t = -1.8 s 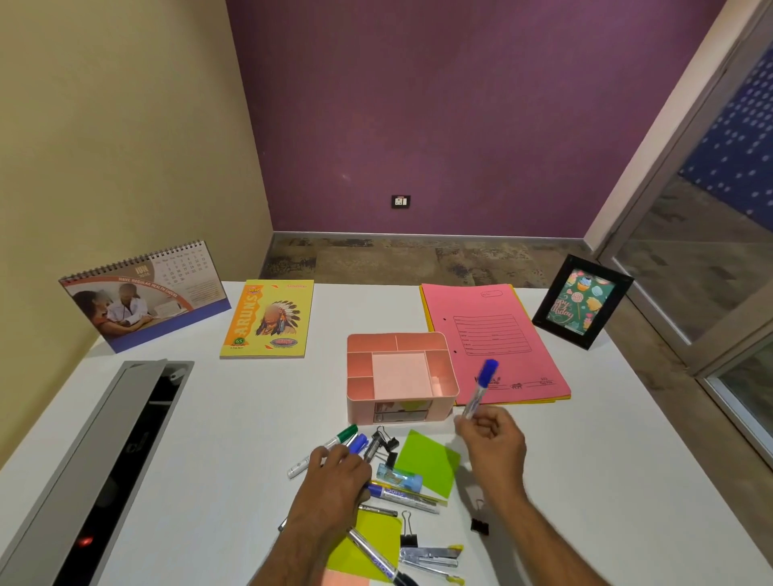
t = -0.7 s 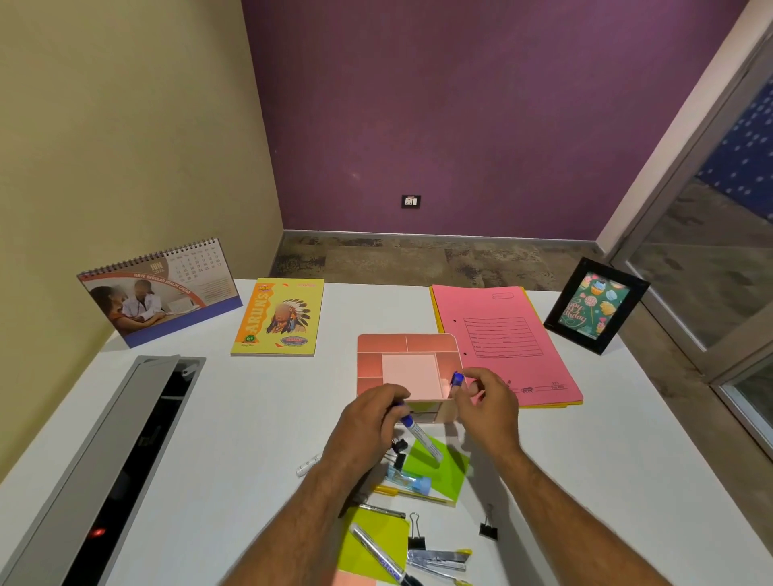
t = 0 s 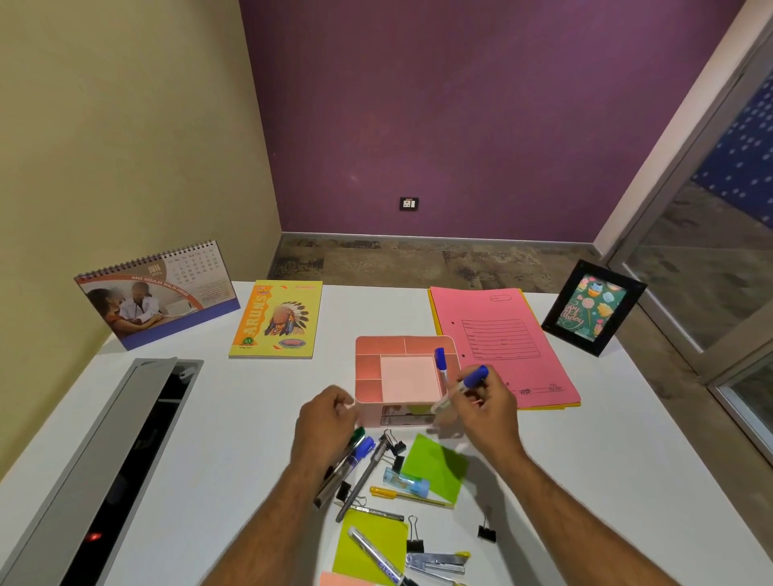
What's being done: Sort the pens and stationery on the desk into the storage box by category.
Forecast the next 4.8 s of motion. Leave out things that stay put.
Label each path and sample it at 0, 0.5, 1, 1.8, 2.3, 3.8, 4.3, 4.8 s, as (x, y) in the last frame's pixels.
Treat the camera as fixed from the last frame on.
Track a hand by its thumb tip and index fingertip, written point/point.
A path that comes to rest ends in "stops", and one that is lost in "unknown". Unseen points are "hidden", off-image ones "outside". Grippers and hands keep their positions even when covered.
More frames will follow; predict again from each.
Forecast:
blue-capped marker: (347, 466) (357, 455) (362, 448) (452, 390) (469, 384) hidden hidden hidden
black-capped marker: (379, 558) (379, 558) (379, 558) (379, 558) (397, 581) (444, 373) (456, 366) (436, 352)
green-capped marker: (353, 440) (353, 440) (353, 440) (353, 440) (353, 440) (353, 440) (338, 449) (364, 424)
left hand: (354, 411)/(353, 411) (353, 466)/(344, 460) (357, 453)/(350, 449) (401, 469)/(386, 464) (385, 566)/(382, 539) (340, 436)/(335, 423) (320, 456)/(313, 461) (342, 434)/(344, 435)
right hand: (456, 385)/(461, 380) (456, 382)/(454, 379) (459, 389)/(467, 376) (466, 369)/(472, 357) (463, 382)/(458, 365) (453, 371)/(463, 358) (451, 374)/(457, 364) (465, 371)/(469, 357)

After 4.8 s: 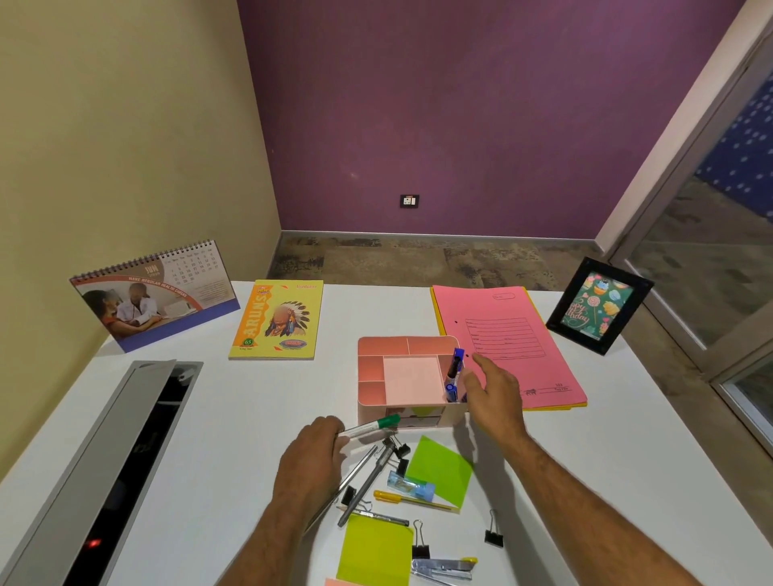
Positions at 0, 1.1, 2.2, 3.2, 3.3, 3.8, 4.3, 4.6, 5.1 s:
green-capped marker: (367, 428) (462, 357) (444, 368) stops
dark gray pen: (366, 485) (366, 485) (366, 485) (384, 445) (384, 438) (402, 329) (404, 344) stops
long silver pen: (342, 485) (342, 485) (342, 485) (342, 485) (342, 485) (342, 485) (354, 436) (361, 416) (380, 382)
left hand: (345, 438)/(347, 438) (295, 465)/(288, 444) (304, 460)/(293, 443) (390, 452)/(387, 452) (393, 448)/(387, 444) (358, 457)/(347, 457) (349, 443)/(352, 449) (357, 423)/(366, 423) (372, 403)/(365, 390)
right hand: (470, 372)/(474, 357) (476, 351)/(477, 329) (478, 354)/(472, 356) (392, 430)/(393, 408) (394, 420)/(393, 402) (404, 328)/(413, 321) (410, 348)/(404, 333) (406, 350)/(403, 337) (392, 365)/(393, 358)

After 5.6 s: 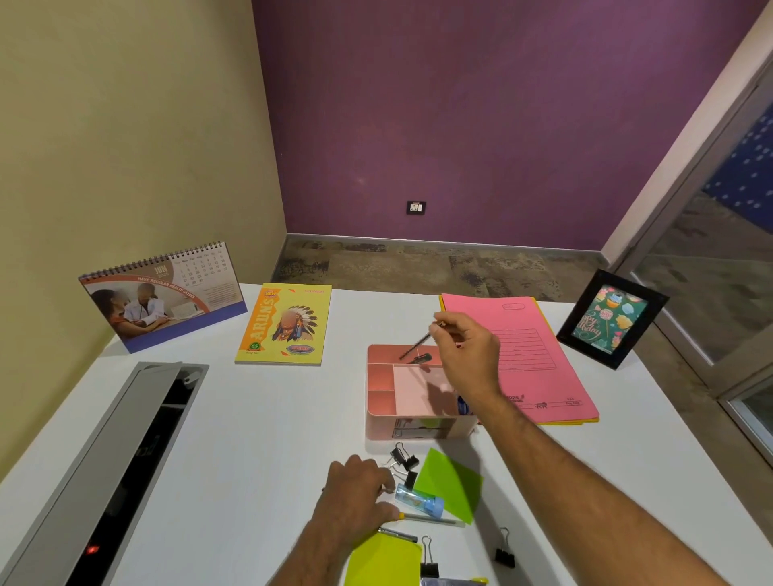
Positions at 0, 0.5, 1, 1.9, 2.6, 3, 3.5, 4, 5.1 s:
long silver pen: (422, 341) (412, 356) (412, 361) hidden hidden hidden hidden hidden hidden
yellow pen: (424, 518) (416, 511) (400, 459) (430, 339) (409, 357) (415, 359) stops
slim silver pen with gray cap: (396, 534) (396, 534) (396, 534) (395, 534) (401, 499) (394, 434) (407, 370) (405, 344) (400, 357)
left hand: (399, 510)/(391, 487) (388, 499)/(387, 494) (390, 437)/(387, 421) (391, 539)/(385, 518) (391, 493)/(389, 495) (389, 436)/(385, 435) (349, 407)/(338, 397) (314, 472)/(297, 438) (319, 466)/(305, 454)
right hand: (435, 329)/(434, 317) (424, 359)/(420, 338) (404, 417)/(398, 383) (432, 339)/(427, 322) (427, 352)/(419, 347) (399, 428)/(378, 395) (399, 375)/(393, 375) (404, 345)/(401, 336) (447, 458)/(441, 441)

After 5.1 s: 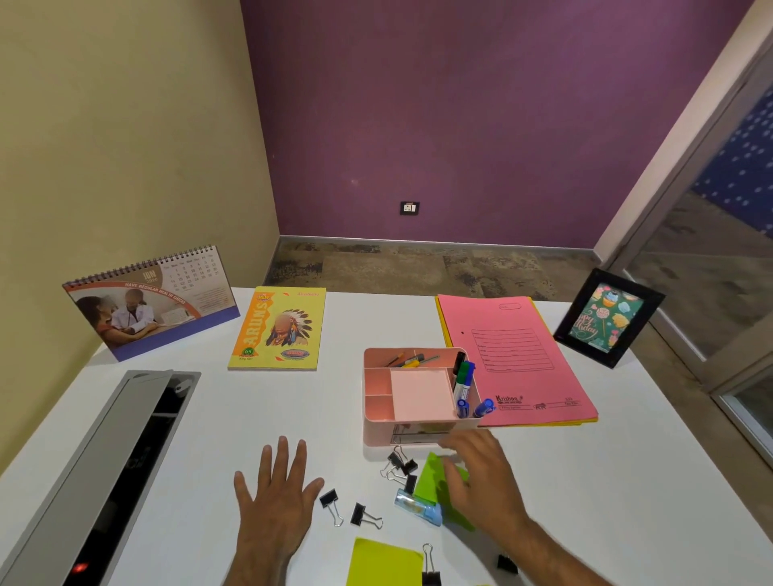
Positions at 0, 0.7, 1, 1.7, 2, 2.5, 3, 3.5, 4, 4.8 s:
green sticky note pad: (440, 488) (453, 480) (456, 467) (436, 346) (447, 339) (446, 355) (445, 357) hidden hidden hidden
yellow sticky note pad: (385, 565) (385, 565) (385, 565) (385, 565) (385, 565) (393, 544) (446, 431) (449, 373) (448, 344) (438, 362)
left hand: (315, 475)/(301, 462) (345, 458)/(336, 441) (426, 453)/(414, 416) (421, 341)/(422, 327) (437, 345)/(438, 318) (432, 360)/(439, 332) (456, 392)/(437, 393) (447, 348)/(445, 343) (444, 330)/(440, 328) (432, 378)/(425, 380)
right hand: (447, 464)/(440, 446) (458, 511)/(475, 493) (462, 488)/(468, 486) (391, 551)/(395, 537) (404, 571)/(404, 554) (407, 554)/(410, 523) (456, 451)/(463, 452) (501, 468)/(503, 462) (521, 472)/(528, 472) (524, 503)/(530, 487)

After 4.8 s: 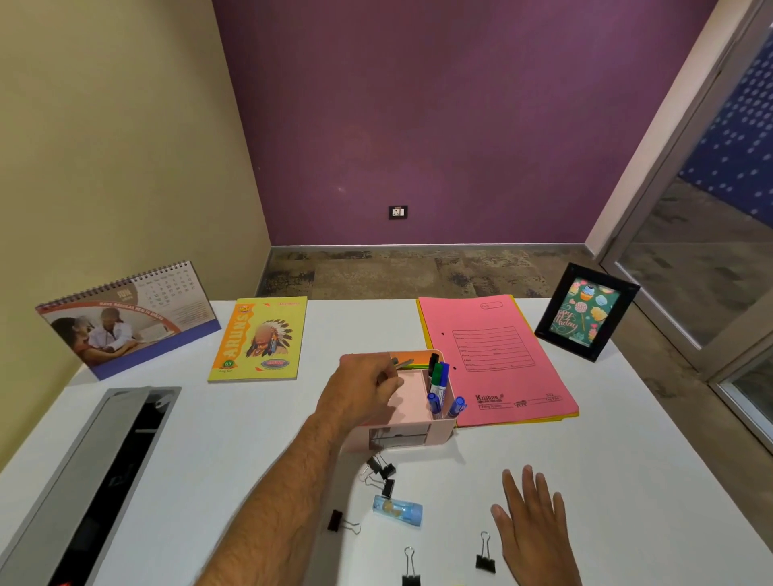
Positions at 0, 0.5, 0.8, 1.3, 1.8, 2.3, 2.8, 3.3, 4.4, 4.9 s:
peach sticky note pad: hidden outside outside outside (403, 521) (433, 360) (416, 352) (410, 357) hidden hidden
blue glue stick: (397, 510) (397, 510) (397, 510) (397, 510) (397, 510) (397, 510) (397, 510) (397, 510) (384, 452) (345, 374)
left hand: (402, 379)/(396, 381) (375, 515)/(363, 502) outside outside (384, 521)/(367, 510) (293, 486)/(291, 480) (283, 490)/(289, 471) (284, 489)/(289, 471) (389, 471)/(385, 435) (359, 384)/(352, 359)
right hand: (502, 500)/(511, 483) (511, 561)/(522, 535) (509, 579)/(518, 553) (513, 582)/(519, 536) (415, 538)/(417, 518) (461, 360)/(450, 350) (437, 350)/(422, 332) (430, 364)/(418, 347) (375, 457)/(386, 439) (407, 566)/(408, 529)

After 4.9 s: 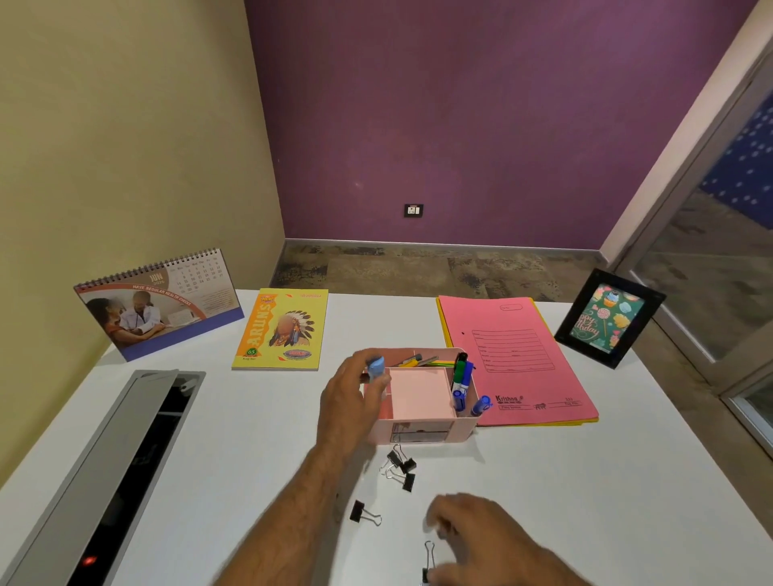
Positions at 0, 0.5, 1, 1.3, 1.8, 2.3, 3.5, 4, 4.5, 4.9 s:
blue glue stick: (374, 369) (381, 402) (372, 407) stops
silver and yellow stapler: hidden (442, 576) (446, 447) (443, 426) (421, 411) (413, 400) (373, 364) (375, 380) stops
left hand: (387, 379)/(381, 354) (386, 404)/(387, 393) (422, 455)/(437, 414) (439, 454)/(447, 393) (419, 419)/(422, 399) (407, 408)/(413, 389) (383, 384)/(381, 355) (384, 392)/(377, 367) (368, 381)/(359, 362) (319, 451)/(307, 439)
right hand: (432, 561)/(432, 525) (450, 554)/(442, 559) (435, 465)/(449, 439) (419, 449)/(446, 408) (434, 450)/(451, 425) (430, 414)/(435, 408) (440, 508)/(442, 492) (437, 514)/(440, 493) (432, 480)/(434, 471) (421, 429)/(411, 436)

